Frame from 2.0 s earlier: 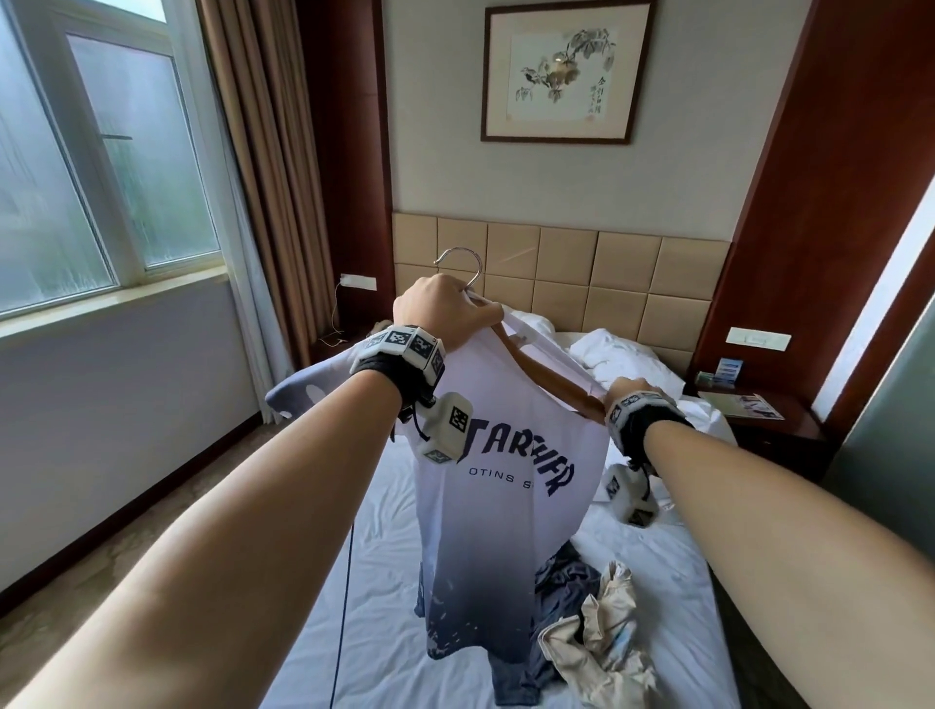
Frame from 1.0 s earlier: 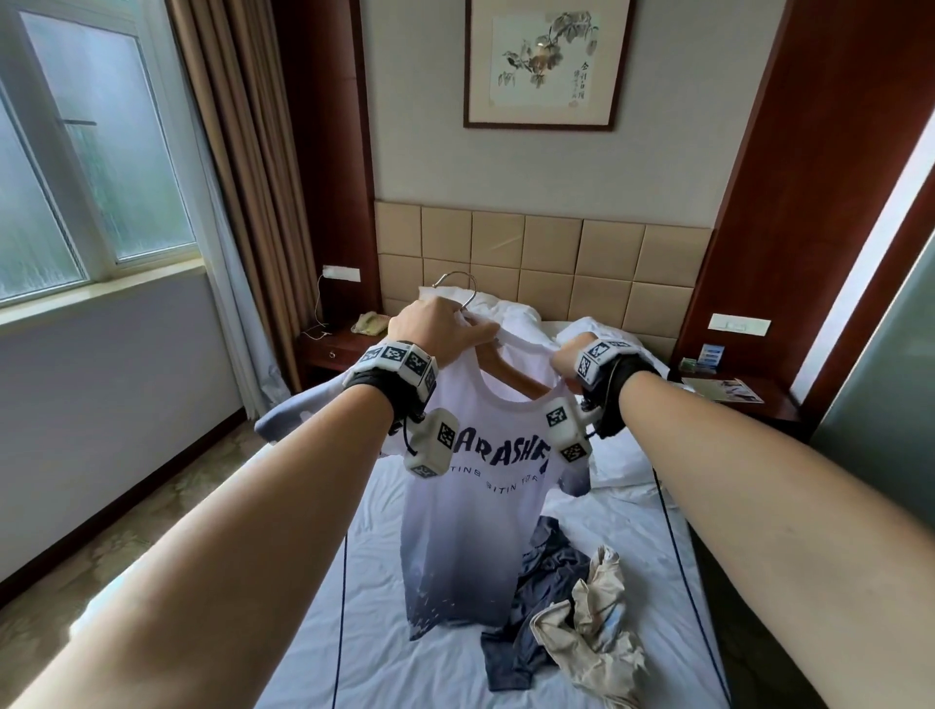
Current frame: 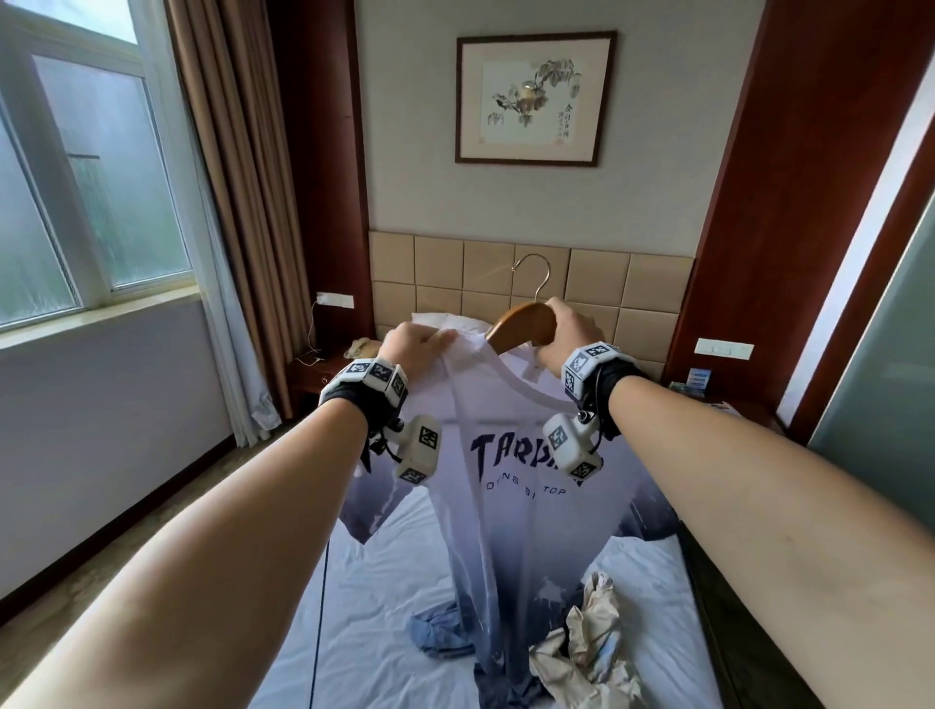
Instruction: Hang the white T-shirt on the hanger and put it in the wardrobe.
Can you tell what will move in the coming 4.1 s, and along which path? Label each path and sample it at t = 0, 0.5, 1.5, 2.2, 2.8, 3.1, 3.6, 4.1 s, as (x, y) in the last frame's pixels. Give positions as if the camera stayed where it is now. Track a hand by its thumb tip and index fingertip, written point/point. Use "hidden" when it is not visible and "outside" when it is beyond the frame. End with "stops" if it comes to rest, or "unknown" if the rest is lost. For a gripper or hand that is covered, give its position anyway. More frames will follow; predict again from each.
white T-shirt with black lettering: (514, 504) (512, 506) (488, 508) (479, 504) (487, 514) (476, 510) (475, 526) (443, 528)
wooden hanger: (526, 322) (541, 305) (579, 311) (575, 309) (529, 312) (527, 310) (471, 331) (432, 334)
left hand: (450, 329)/(438, 361) (438, 332)/(431, 356) (407, 333)/(397, 358) (399, 343)/(395, 358) (441, 338)/(438, 345) (440, 307)/(441, 323) (505, 295)/(478, 337) (434, 301)/(424, 341)
right hand: (537, 348)/(540, 323) (552, 330)/(564, 307) (600, 338)/(599, 315) (598, 337)/(592, 315) (534, 339)/(545, 323) (525, 337)/(542, 322) (476, 365)/(471, 337) (510, 357)/(514, 371)

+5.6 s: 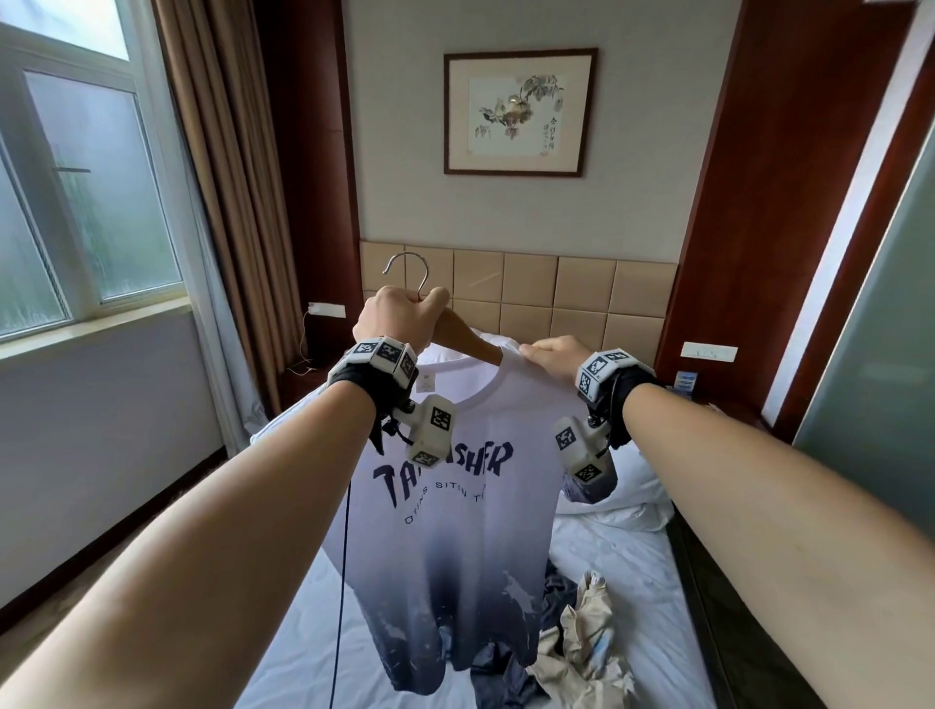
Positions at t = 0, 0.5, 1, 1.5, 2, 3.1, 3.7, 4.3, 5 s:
white T-shirt with black lettering: (446, 512) (451, 512) (452, 515) (496, 492) (491, 499) (521, 513) (750, 600) outside hidden
wooden hanger: (443, 326) (440, 324) (454, 326) (514, 291) (546, 291) (576, 310) (803, 352) outside hidden
left hand: (440, 289)/(434, 320) (436, 289)/(434, 322) (474, 291)/(459, 326) (424, 333)/(414, 349) (441, 337)/(439, 338) (427, 352)/(420, 361) (724, 356)/(718, 366) outside unknown
right hand: (523, 348)/(522, 360) (527, 340)/(532, 363) (476, 353)/(465, 340) (515, 319)/(525, 306) (546, 319)/(555, 306) (575, 345)/(585, 330) (811, 394)/(828, 377) unknown

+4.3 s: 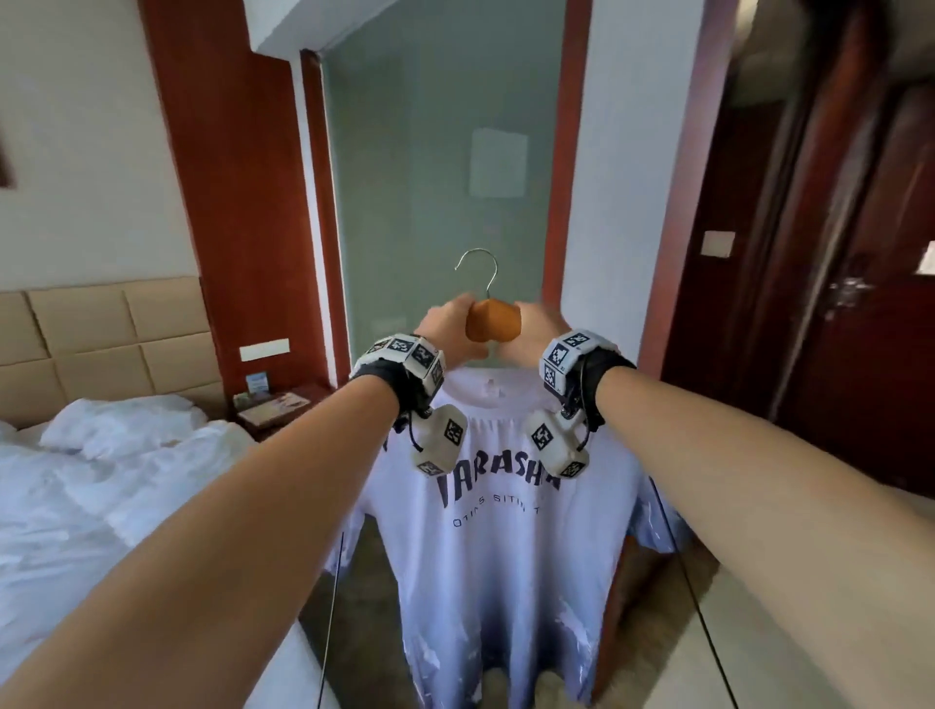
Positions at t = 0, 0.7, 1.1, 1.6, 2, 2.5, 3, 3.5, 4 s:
white T-shirt with black lettering: (497, 526) (820, 470) outside outside outside outside outside outside outside
wooden hanger: (492, 319) (861, 299) outside outside outside outside outside outside outside
left hand: (486, 352)/(474, 319) (842, 325)/(849, 303) outside outside outside outside outside outside outside
right hand: (495, 348)/(497, 334) (856, 323)/(871, 310) outside outside outside outside outside outside outside

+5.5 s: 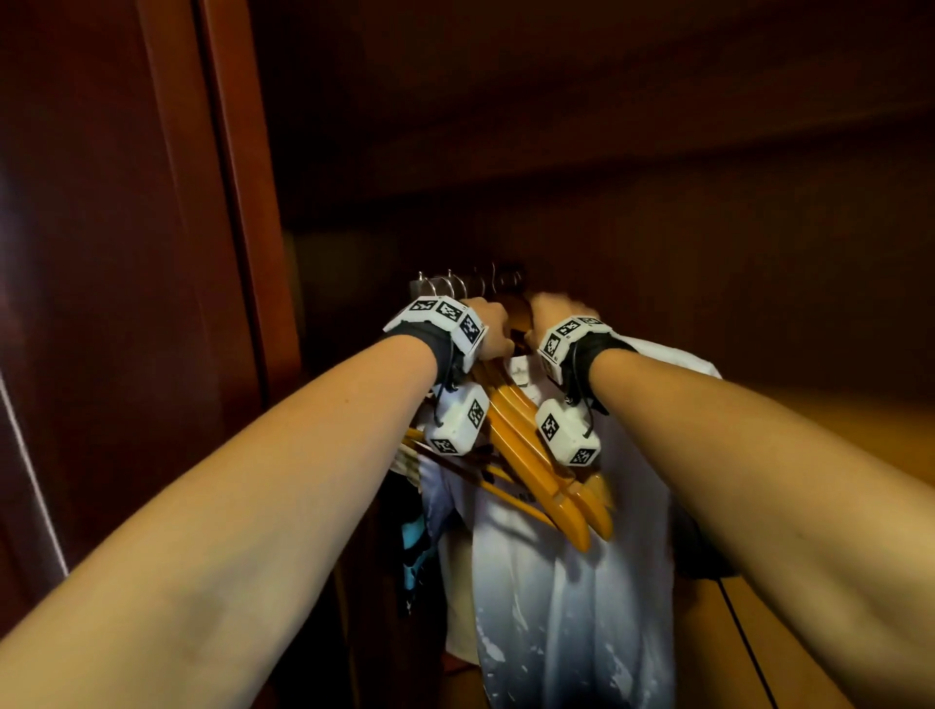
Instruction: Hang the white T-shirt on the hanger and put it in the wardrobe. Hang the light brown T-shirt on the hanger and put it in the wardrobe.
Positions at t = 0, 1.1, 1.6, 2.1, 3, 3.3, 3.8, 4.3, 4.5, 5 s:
white T-shirt with black lettering: (577, 563) (540, 585) (540, 585) (540, 585) (540, 585) (540, 585) (540, 585) hidden hidden hidden
wooden hanger: (519, 311) (513, 334) (513, 334) (513, 334) (513, 334) (513, 334) hidden hidden hidden hidden
wooden hanger: (504, 373) (507, 395) (502, 361) (517, 320) (666, 335) (823, 576) hidden hidden hidden hidden
left hand: (509, 345)/(496, 337) (501, 352)/(495, 328) (487, 358)/(487, 348) (497, 351)/(495, 348) (671, 419)/(692, 424) (811, 662)/(877, 698) unknown
right hand: (534, 335)/(534, 318) (499, 360)/(504, 360) (499, 383)/(505, 379) (524, 345)/(539, 348) (685, 371)/(720, 397) (886, 663)/(907, 681) unknown

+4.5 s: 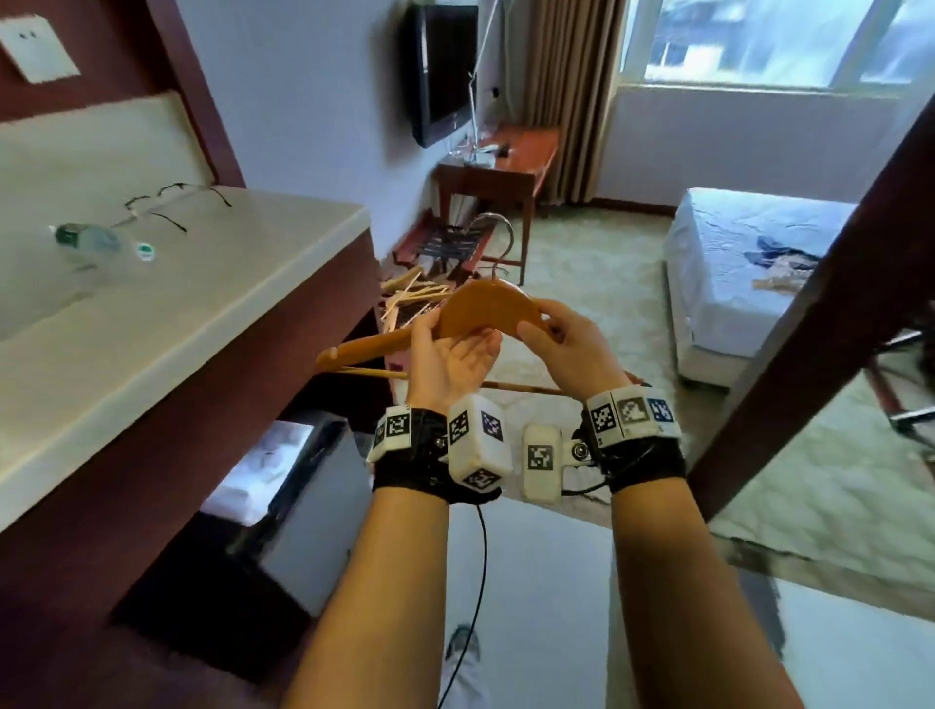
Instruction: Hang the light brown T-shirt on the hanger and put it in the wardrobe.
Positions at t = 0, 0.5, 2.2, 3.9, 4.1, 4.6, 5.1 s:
wooden hanger: (485, 307) (612, 187) (827, 162) (829, 263) (826, 266) (840, 238) (897, 176)
light brown T-shirt: (786, 275) (786, 275) (786, 275) (806, 269) (805, 271) (821, 236) (863, 179)
left hand: (445, 307)/(482, 325) (584, 183)/(603, 188) (802, 168)/(799, 170) (781, 280)/(776, 278) (780, 280)/(781, 279) (817, 235)/(816, 240) (890, 159)/(889, 162)
right hand: (520, 321)/(519, 301) (629, 195)/(634, 191) (821, 165)/(825, 166) (816, 263)/(825, 265) (814, 266)/(822, 268) (829, 238)/(842, 238) (876, 180)/(901, 175)

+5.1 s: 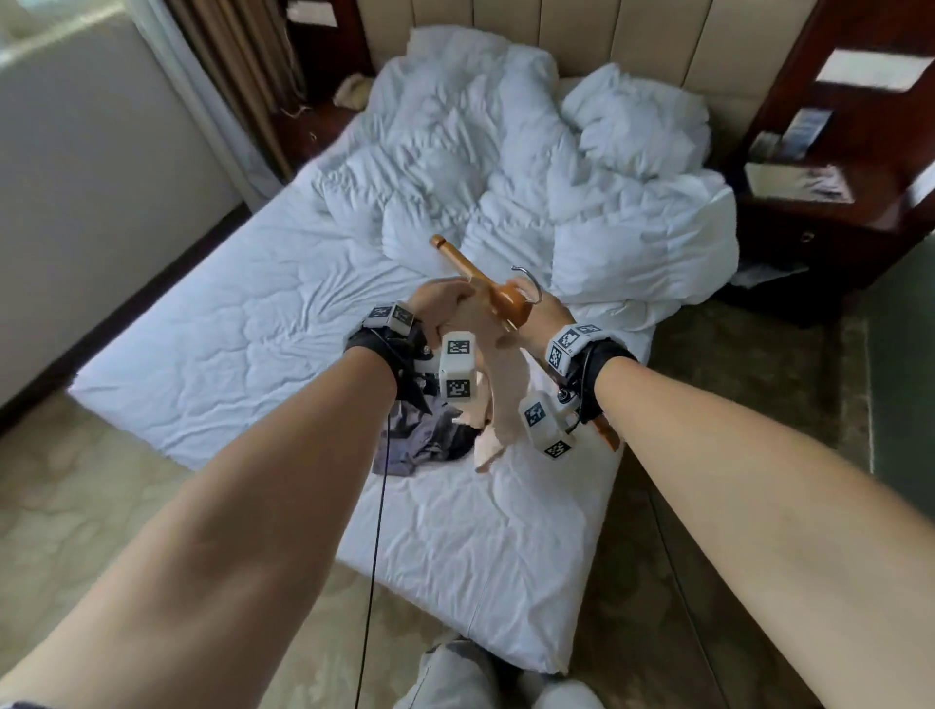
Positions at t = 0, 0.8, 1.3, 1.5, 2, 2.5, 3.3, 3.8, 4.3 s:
wooden hanger: (508, 303) (414, 114) (377, 44) (368, 28) outside (451, 14) (387, 46) outside outside
light brown T-shirt: (489, 365) (376, 253) (344, 230) (338, 211) (365, 214) (372, 163) (292, 57) (352, 19) (376, 53)
left hand: (474, 292)/(476, 294) (326, 44)/(340, 44) (263, 39)/(290, 57) (240, 9)/(271, 14) (369, 184)/(377, 163) outside/(321, 4) outside (315, 126)/(319, 151) (317, 27)/(320, 36)
right hand: (495, 338)/(501, 288) (392, 164)/(403, 152) (358, 88)/(378, 41) (371, 63)/(380, 31) outside (430, 50)/outside (306, 41)/(355, 48) outside outside

